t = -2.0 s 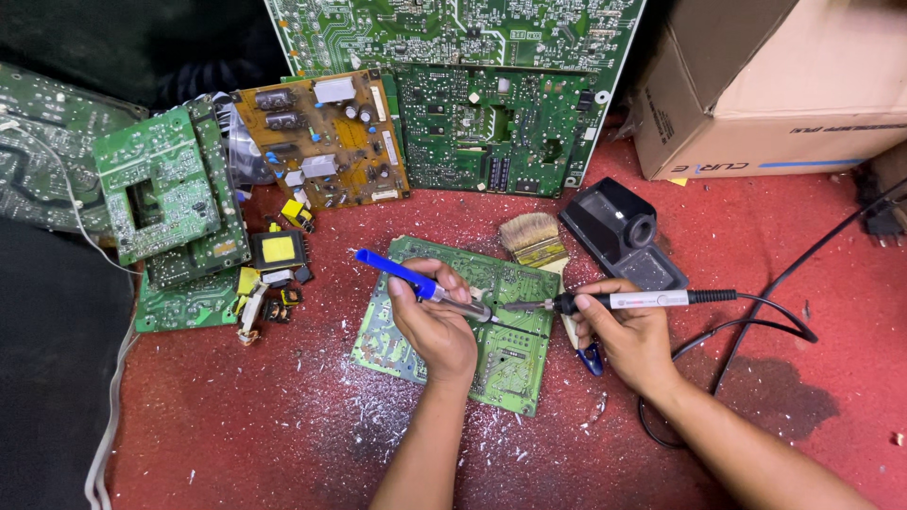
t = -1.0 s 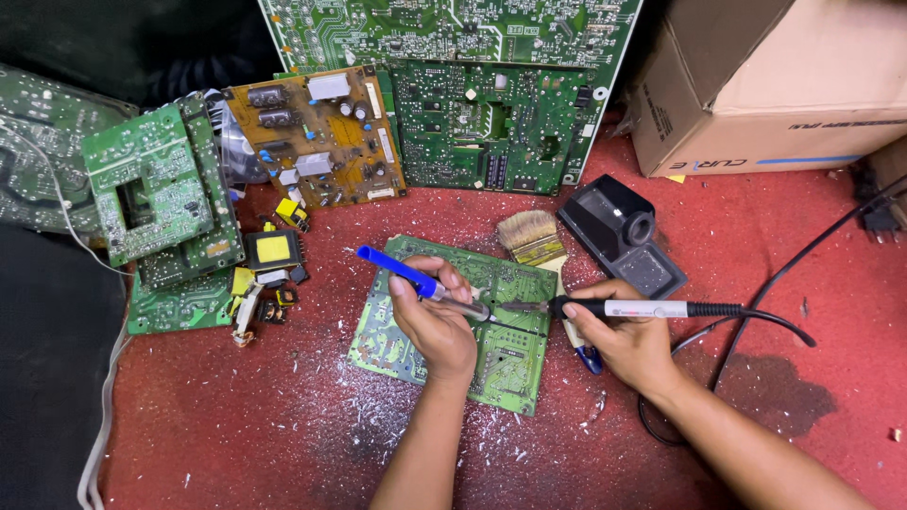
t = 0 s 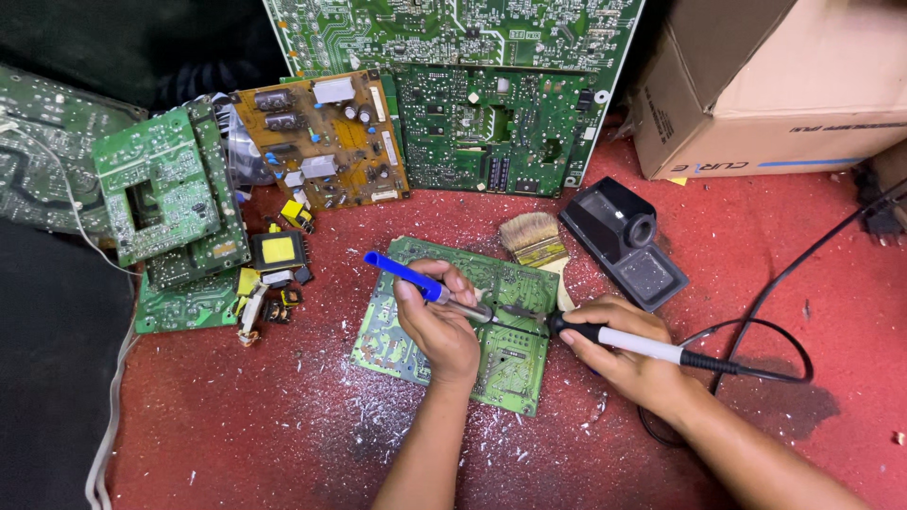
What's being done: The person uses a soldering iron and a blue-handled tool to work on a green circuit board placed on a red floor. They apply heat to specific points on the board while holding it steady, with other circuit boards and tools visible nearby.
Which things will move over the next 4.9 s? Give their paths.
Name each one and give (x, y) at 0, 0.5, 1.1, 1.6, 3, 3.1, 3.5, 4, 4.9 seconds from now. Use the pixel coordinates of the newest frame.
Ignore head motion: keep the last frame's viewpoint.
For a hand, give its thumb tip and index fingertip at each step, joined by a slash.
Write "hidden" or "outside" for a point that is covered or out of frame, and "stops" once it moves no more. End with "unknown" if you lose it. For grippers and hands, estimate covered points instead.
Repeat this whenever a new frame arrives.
soldering iron: (609, 337) (607, 348) (609, 345) (609, 340) (603, 335) (604, 334) (601, 326) stops
right hand: (564, 334)/(565, 321) (564, 341)/(567, 328) (567, 339)/(568, 327) (565, 336)/(568, 321) (557, 336)/(559, 312) (557, 335)/(560, 311) (554, 331)/(556, 306) (552, 324)/(556, 298) (554, 326)/(561, 299)

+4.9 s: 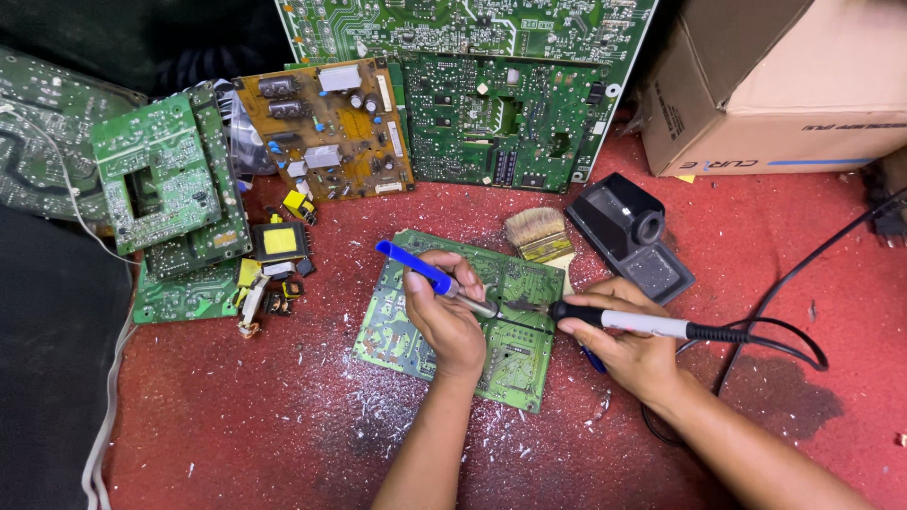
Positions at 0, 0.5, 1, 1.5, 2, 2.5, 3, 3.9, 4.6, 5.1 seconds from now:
blue desoldering pump: (438, 280) (438, 281) (438, 281) (437, 280) (273, 287) (355, 269) (320, 281) (308, 258) (346, 271) (275, 344)
soldering iron: (611, 319) (611, 321) (619, 306) (615, 314) (641, 295) (599, 336) (619, 305) (605, 291) (600, 309) (563, 341)
light green circuit board with black line: (461, 320) (461, 320) (461, 320) (461, 320) (461, 320) (462, 322) (474, 342) (461, 336) stops
left hand: (406, 276)/(452, 259) (409, 276)/(452, 259) (408, 275)/(452, 260) (408, 275)/(452, 260) (236, 282)/(269, 258) (373, 277)/(363, 285) (346, 282)/(331, 312) (325, 252)/(320, 261) (383, 296)/(380, 260) (268, 346)/(289, 301)
right hand: (560, 323)/(568, 296) (561, 325)/(566, 297) (570, 314)/(574, 285) (562, 319)/(573, 297) (594, 289)/(599, 264) (566, 325)/(562, 294) (600, 299)/(597, 263) (587, 289)/(564, 260) (564, 315)/(558, 302) (532, 347)/(525, 333)

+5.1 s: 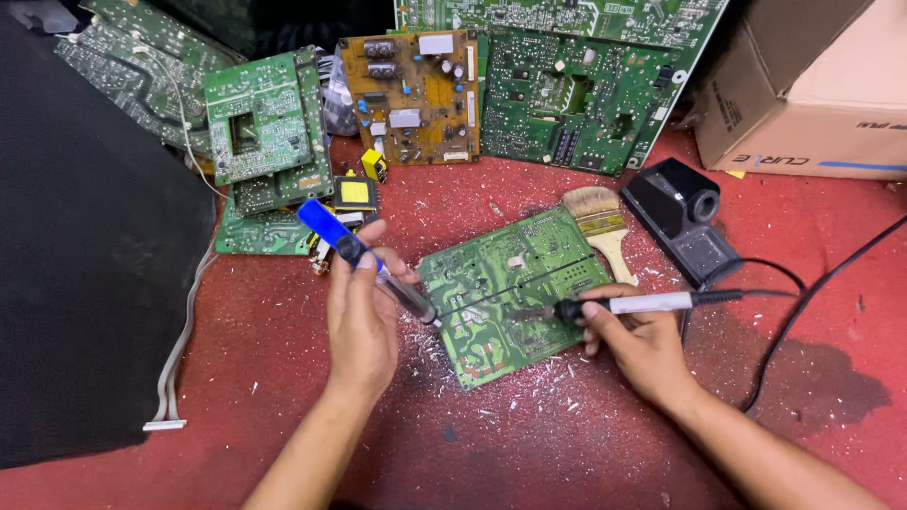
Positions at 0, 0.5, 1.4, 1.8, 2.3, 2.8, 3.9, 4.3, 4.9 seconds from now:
blue desoldering pump: (367, 262) (377, 259) (352, 258) (384, 258) (384, 258) (384, 259) (381, 258) (382, 260) (386, 254)
soldering iron: (619, 305) (625, 306) (596, 309) (579, 320) (574, 323) (571, 330) stops
left hand: (365, 260)/(381, 228) (394, 258)/(389, 236) (362, 254)/(357, 235) (397, 258)/(389, 238) (399, 259)/(390, 238) (399, 260)/(391, 240) (397, 259)/(389, 240) (398, 259)/(391, 240) (404, 255)/(396, 236)
right hand: (588, 309)/(582, 296) (590, 308)/(590, 291) (563, 312)/(565, 290) (546, 323)/(545, 297) (542, 329)/(539, 301) (539, 335)/(539, 310) stops

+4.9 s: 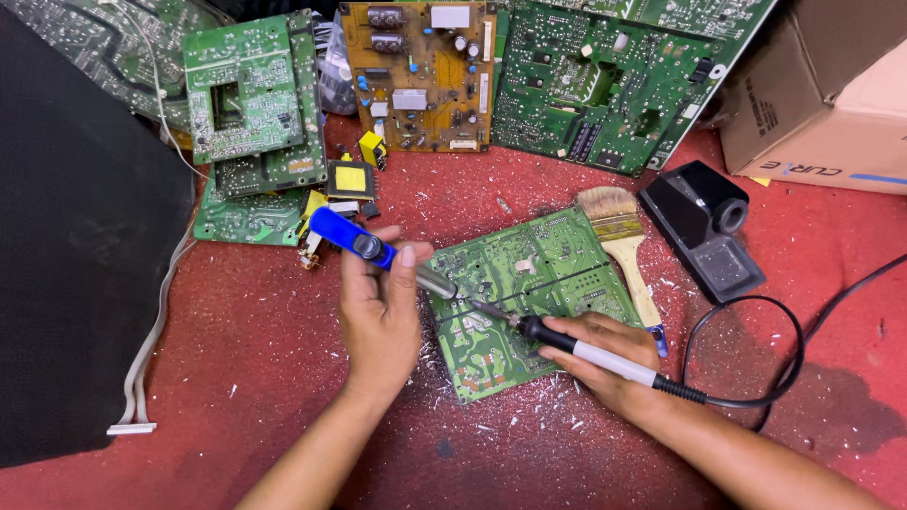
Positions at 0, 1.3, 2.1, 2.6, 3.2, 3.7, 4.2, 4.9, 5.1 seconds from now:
soldering iron: (582, 350) (580, 352) (596, 291) (584, 308) (592, 311) stops
left hand: (406, 258)/(397, 235) (394, 266)/(387, 242) (401, 269)/(391, 243) (399, 270)/(390, 244) (399, 271)/(389, 245) stops
right hand: (550, 351)/(548, 321) (547, 351)/(545, 319) (558, 294)/(554, 279) (542, 310)/(543, 290) (548, 312)/(547, 295) (546, 311)/(544, 295) (547, 309)/(545, 295) stops

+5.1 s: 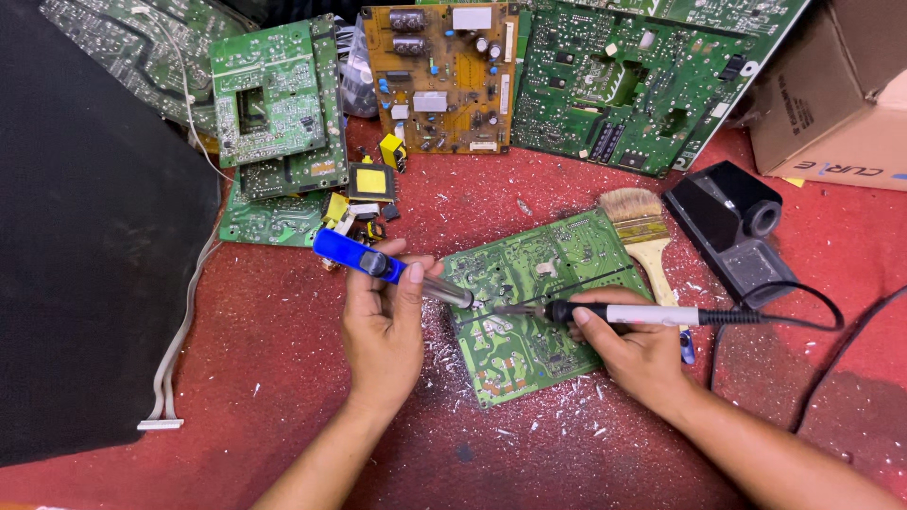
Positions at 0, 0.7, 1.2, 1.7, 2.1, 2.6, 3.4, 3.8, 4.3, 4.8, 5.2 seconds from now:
blue desoldering pump: (394, 269) (394, 270) (394, 271) (394, 270) (393, 271) (393, 272) (396, 274) (399, 274) (389, 273) (369, 271) (384, 275)
soldering iron: (615, 313) (612, 314) (616, 315) (609, 316) (614, 317) (609, 316) (635, 313) (635, 313) (630, 312) (639, 304) (578, 348)
left hand: (414, 274)/(402, 249) (415, 276)/(403, 249) (414, 276)/(402, 250) (414, 276)/(402, 250) (412, 276)/(400, 250) (412, 274)/(400, 249) (416, 276)/(405, 250) (423, 278)/(409, 251) (410, 275)/(397, 249) (395, 274)/(377, 248) (412, 275)/(395, 252)
right hand: (573, 311)/(570, 300) (569, 312)/(566, 298) (577, 314)/(574, 302) (568, 310)/(566, 293) (572, 316)/(569, 302) (569, 310)/(567, 294) (591, 309)/(589, 294) (592, 309)/(590, 297) (589, 308)/(587, 293) (596, 298)/(595, 284) (539, 354)/(537, 324)

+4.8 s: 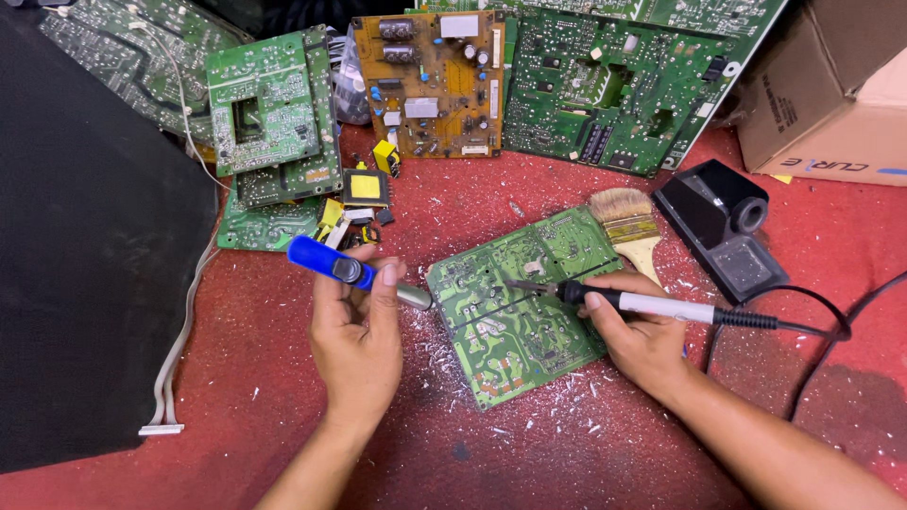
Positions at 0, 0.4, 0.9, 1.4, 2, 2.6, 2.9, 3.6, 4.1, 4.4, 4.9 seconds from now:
blue desoldering pump: (363, 275) (378, 278) (371, 281) (366, 285) (403, 283) (404, 285) (394, 282) (392, 282) (377, 283) (351, 286) (329, 302)
soldering iron: (629, 302) (569, 346) (565, 345) (617, 308) (614, 312) (618, 305) (618, 301) (617, 293) (616, 290) (616, 291) (626, 320)
left hand: (388, 277)/(370, 252) (404, 277)/(388, 256) (397, 281)/(381, 257) (391, 285)/(374, 258) (426, 288)/(410, 259) (427, 289)/(410, 260) (417, 285)/(403, 259) (414, 284)/(401, 259) (390, 283)/(383, 260) (345, 285)/(375, 265) (301, 268)/(366, 290)
right hand: (587, 297)/(586, 283) (532, 353)/(529, 323) (530, 350)/(527, 323) (582, 306)/(583, 292) (577, 312)/(575, 297) (581, 304)/(582, 291) (582, 301)/(580, 289) (578, 296)/(574, 284) (576, 292)/(574, 282) (577, 294)/(573, 284) (586, 320)/(587, 298)

